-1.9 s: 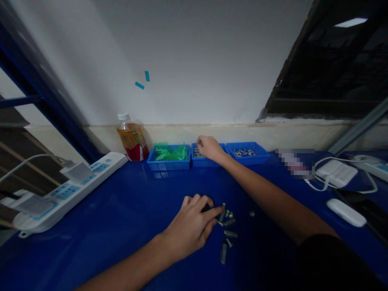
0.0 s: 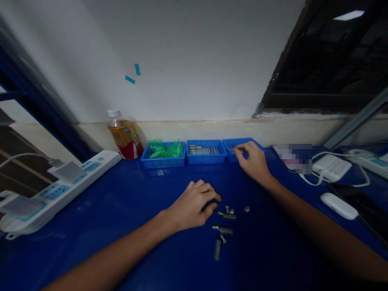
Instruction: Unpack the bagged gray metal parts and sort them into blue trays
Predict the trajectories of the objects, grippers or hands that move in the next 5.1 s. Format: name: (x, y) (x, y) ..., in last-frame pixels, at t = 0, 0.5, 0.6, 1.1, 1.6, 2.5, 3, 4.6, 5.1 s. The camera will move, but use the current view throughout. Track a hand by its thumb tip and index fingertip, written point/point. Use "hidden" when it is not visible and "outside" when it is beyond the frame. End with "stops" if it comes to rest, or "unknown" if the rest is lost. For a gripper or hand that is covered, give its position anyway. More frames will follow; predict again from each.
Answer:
small silver screw: (215, 227) (215, 227) (215, 227) (214, 219) (213, 190) hidden hidden hidden hidden
small silver screw: (227, 209) (227, 209) (227, 209) (227, 209) (221, 202) (212, 192) (213, 188) hidden hidden
small silver screw: (221, 213) (216, 190) (216, 190) hidden hidden hidden hidden hidden hidden
left hand: (217, 206)/(222, 203) (214, 191)/(217, 193) (214, 190)/(216, 194) (218, 229)/(220, 225) (215, 191)/(212, 190) (210, 192)/(216, 193) (213, 188)/(209, 179) unknown
right hand: (237, 151)/(235, 151) (219, 196)/(213, 190) (219, 195)/(213, 193) (245, 145)/(245, 147) (214, 198)/(213, 196) (220, 182)/(220, 182) (216, 189)/(214, 189) unknown

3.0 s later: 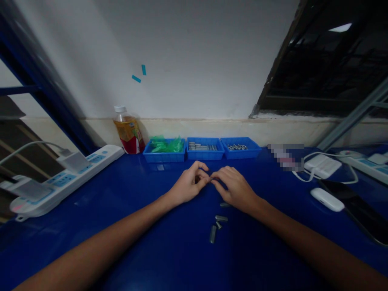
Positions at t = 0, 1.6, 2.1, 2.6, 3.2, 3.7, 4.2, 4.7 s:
gray metal cylinder: (224, 205) (224, 205) (224, 205) (224, 205) (224, 205) (226, 203) (205, 165) hidden
small silver screw: (227, 200) (227, 200) (227, 200) (227, 200) (211, 171) hidden hidden hidden

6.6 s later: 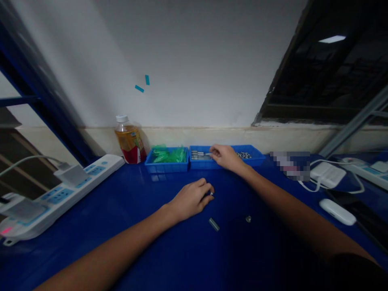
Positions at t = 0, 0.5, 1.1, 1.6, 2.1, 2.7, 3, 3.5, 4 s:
gray metal cylinder: (214, 225) (214, 225) (214, 225) (217, 217) (214, 193) (196, 154) hidden hidden hidden
small silver screw: (248, 219) (248, 219) (248, 219) (248, 219) (248, 219) (248, 219) (248, 219) (241, 181) (236, 151)
left hand: (212, 198)/(214, 194) (209, 195)/(211, 193) (211, 190)/(213, 177) (215, 216)/(217, 214) (213, 188)/(208, 199) (214, 196)/(214, 199) (213, 197)/(213, 202) (214, 200)/(214, 203) (213, 202)/(215, 204)
right hand: (212, 155)/(210, 153) (202, 155)/(203, 153) (214, 194)/(212, 194) (240, 163)/(241, 158) (217, 196)/(216, 196) (201, 155)/(199, 156) (195, 155)/(196, 154) (248, 220)/(237, 219) (237, 153)/(237, 150)

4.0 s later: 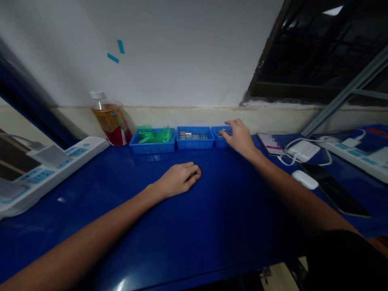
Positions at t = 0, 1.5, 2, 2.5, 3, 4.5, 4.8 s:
blue tray of metal cylinders: (195, 137) (199, 157) (200, 159) (200, 160) (201, 160) (202, 162) (203, 167)
left hand: (198, 179)/(200, 181) (181, 149)/(181, 146) (178, 152)/(183, 152) (180, 153)/(185, 152) (180, 154)/(186, 153) (181, 157)/(187, 156) (183, 162)/(190, 159)
right hand: (222, 134)/(223, 131) (206, 170)/(213, 167) (207, 173)/(210, 168) (191, 183)/(190, 159) (181, 181)/(184, 156) (193, 170)/(193, 158) (198, 169)/(194, 168)

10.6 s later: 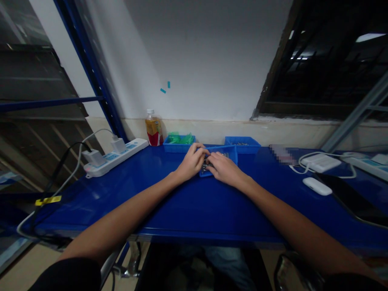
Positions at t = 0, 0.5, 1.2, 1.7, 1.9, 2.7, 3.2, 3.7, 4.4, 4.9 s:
left hand: (204, 155)/(210, 155) (204, 155)/(210, 155) (204, 155)/(209, 154) (204, 155)/(209, 153) (204, 155)/(206, 146) (203, 155)/(207, 147) (203, 155)/(208, 148) stops
right hand: (207, 167)/(208, 166) (209, 166)/(208, 165) (209, 162)/(208, 162) (209, 163)/(207, 160) (207, 164)/(205, 154) (206, 166)/(204, 157) (206, 166)/(205, 160) (206, 166)/(202, 163) (206, 168)/(203, 161) (207, 165)/(205, 164)

